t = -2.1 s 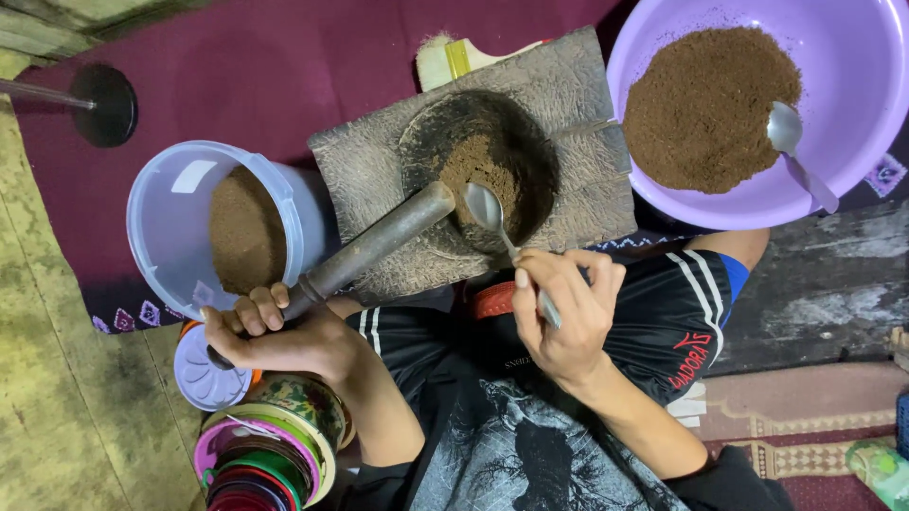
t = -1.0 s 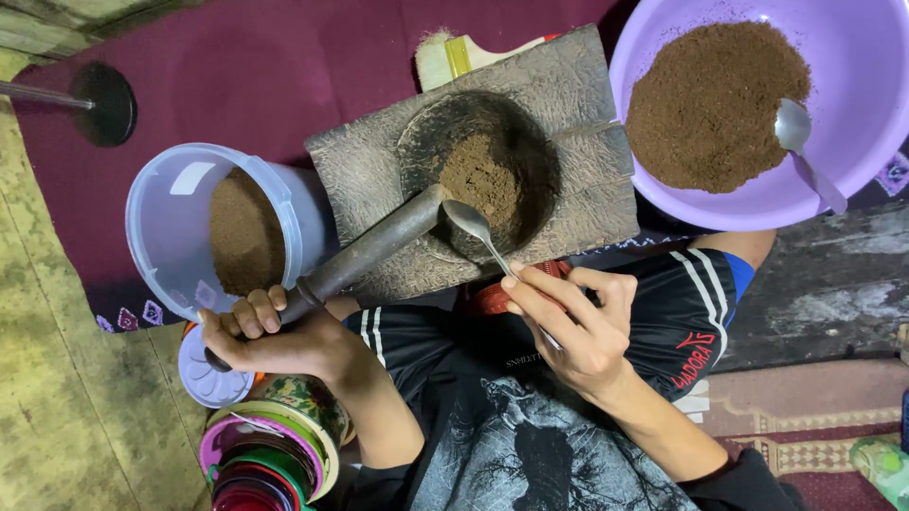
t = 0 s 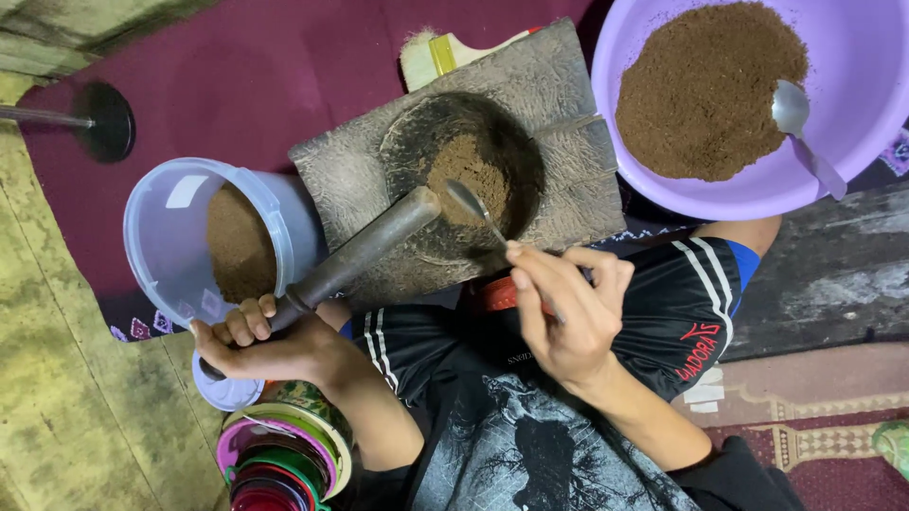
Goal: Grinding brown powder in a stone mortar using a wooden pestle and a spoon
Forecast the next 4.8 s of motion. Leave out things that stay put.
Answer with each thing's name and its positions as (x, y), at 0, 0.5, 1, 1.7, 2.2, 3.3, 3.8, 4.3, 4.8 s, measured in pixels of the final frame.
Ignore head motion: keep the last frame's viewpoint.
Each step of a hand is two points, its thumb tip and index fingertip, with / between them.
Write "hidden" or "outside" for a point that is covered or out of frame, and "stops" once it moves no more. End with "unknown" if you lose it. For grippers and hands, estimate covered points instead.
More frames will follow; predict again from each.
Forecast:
metal spoon: (504, 244) (487, 248) (494, 231) (493, 230) (474, 257) (502, 229) (462, 248) (469, 228) (460, 233)
left hand: (200, 328)/(233, 350) (208, 331)/(241, 354) (204, 331)/(240, 352) (199, 331)/(233, 353) (207, 331)/(239, 352) (207, 342)/(237, 355) (214, 344)/(243, 354) (212, 343)/(245, 359) (221, 371)/(256, 376)
right hand: (518, 273)/(506, 259) (503, 267)/(494, 258) (506, 246)/(495, 241) (504, 249)/(491, 240) (480, 261)/(477, 259) (523, 226)/(516, 226) (487, 268)/(479, 261) (484, 257)/(477, 242) (492, 248)/(482, 236)

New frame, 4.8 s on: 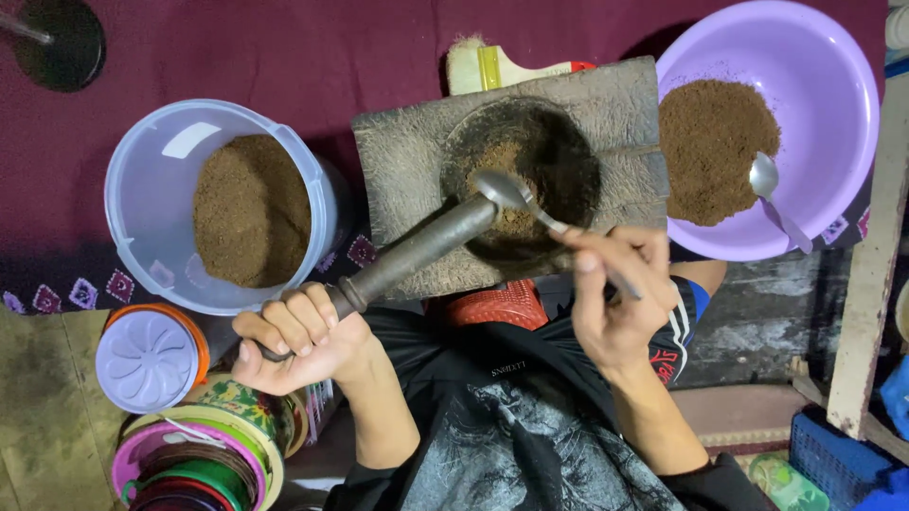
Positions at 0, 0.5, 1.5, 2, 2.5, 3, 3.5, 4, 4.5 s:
metal spoon: (554, 227) (554, 216) (543, 247) (570, 248) (564, 251) (583, 243) (586, 242) (589, 259) (575, 273)
left hand: (240, 346)/(279, 355) (258, 358)/(286, 361) (254, 354)/(281, 351) (261, 354)/(286, 353) (265, 353)/(291, 351) (265, 346)/(295, 349) (272, 342)/(298, 348) (267, 332)/(293, 343) (260, 323)/(286, 342)
right hand: (590, 245)/(574, 233) (572, 245)/(559, 233) (573, 273)/(569, 266) (591, 282)/(579, 267) (584, 260)/(569, 258) (593, 252)/(584, 262) (595, 262)/(588, 261) (600, 288)/(599, 263) (586, 306)/(584, 286)

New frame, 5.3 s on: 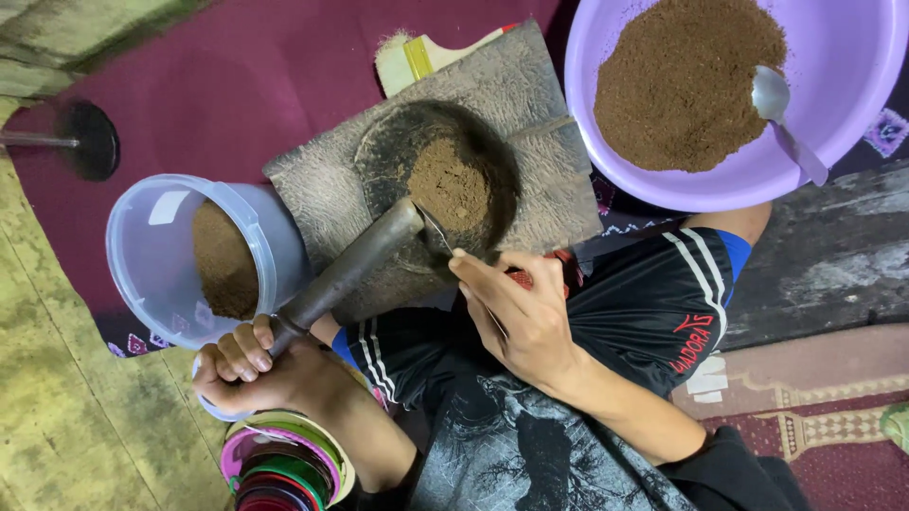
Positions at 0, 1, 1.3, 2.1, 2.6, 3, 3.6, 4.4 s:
dark wooden pestle: (330, 285) (350, 281) (342, 269) (349, 292) (348, 289) (346, 286) stops
metal spoon: (459, 263) (473, 217) (475, 197) (527, 293) (526, 286) (513, 280) (509, 267) (508, 251)
left hand: (205, 362)/(234, 383) (227, 363)/(262, 368) (210, 342)/(251, 353) (227, 340)/(255, 365) (229, 337)/(252, 361) (232, 337)/(253, 364) stops
right hand: (469, 283)/(458, 261) (484, 247)/(471, 228) (495, 228)/(483, 210) (542, 326)/(531, 310) (542, 323)/(527, 302) (530, 309)/(512, 291) (517, 281)/(502, 263) (526, 267)/(512, 259)

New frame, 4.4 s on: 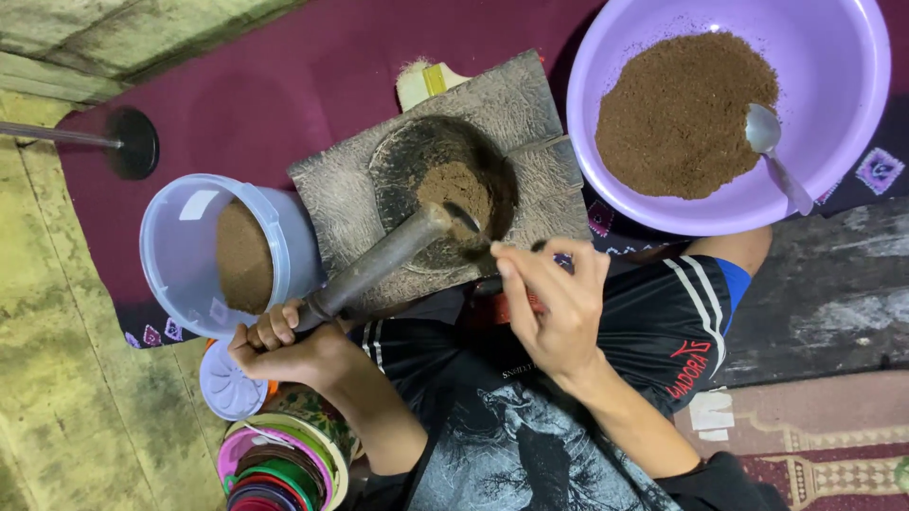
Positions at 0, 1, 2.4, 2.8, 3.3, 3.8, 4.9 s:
dark wooden pestle: (352, 280) (351, 282) (350, 277) (347, 281) (345, 276) (333, 262) (296, 275)
metal spoon: (496, 251) (492, 242) (431, 207) (438, 231) (456, 189) (450, 214) (439, 231)
left hand: (242, 329)/(262, 355) (238, 351)/(269, 367) (261, 387)/(289, 375) (258, 387)/(287, 374) (265, 391)/(292, 367) (237, 378)/(267, 354) (185, 375)/(221, 377)
right hand: (511, 266)/(499, 259) (491, 245)/(486, 238) (432, 228)/(434, 230) (442, 239)/(448, 243) (464, 201)/(466, 201) (462, 225)/(452, 220) (452, 256)/(444, 247)

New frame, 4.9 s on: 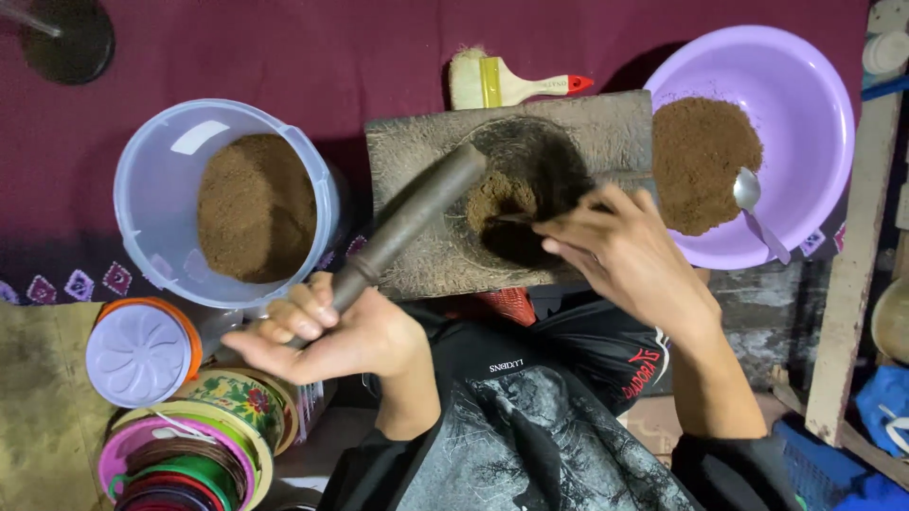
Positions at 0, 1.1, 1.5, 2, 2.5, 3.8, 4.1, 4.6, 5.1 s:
dark wooden pestle: (386, 244) (547, 241) (570, 257) (537, 245) (545, 235) (573, 239) (553, 250) (565, 240) (587, 281)
metal spoon: (544, 224) (684, 205) (672, 168) (658, 186) (652, 193) stops
left hand: (237, 343)/(289, 349) (571, 230)/(535, 266) (603, 253)/(556, 294) (559, 216)/(530, 266) (567, 190)/(540, 246) (614, 225)/(582, 260) (603, 234)/(552, 273) (605, 231)/(560, 276) (642, 292)/(578, 333)
right hand: (554, 251)/(545, 241) (732, 218)/(716, 213) (712, 201)/(682, 175) (694, 209)/(669, 191) (693, 210)/(664, 193) (694, 210)/(666, 193) (691, 214)/(665, 198) stops

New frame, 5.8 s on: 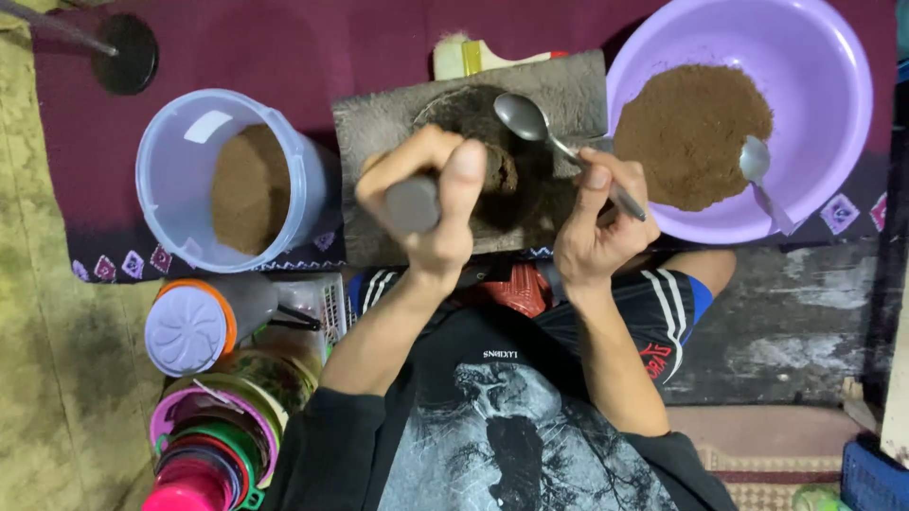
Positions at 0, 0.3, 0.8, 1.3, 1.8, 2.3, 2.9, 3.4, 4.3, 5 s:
dark wooden pestle: (446, 187) (451, 185) (441, 196) (452, 194) (449, 193) (423, 185) (411, 196) (439, 198) (439, 189) (421, 207)
left hand: (485, 141)/(472, 192) (490, 159)/(471, 187) (468, 183)/(456, 218) (490, 197)/(473, 221) (470, 208)/(461, 228) (452, 189)/(429, 230) (450, 198)/(424, 244) (476, 197)/(453, 234) (474, 228)/(449, 254) (456, 170)/(453, 218)

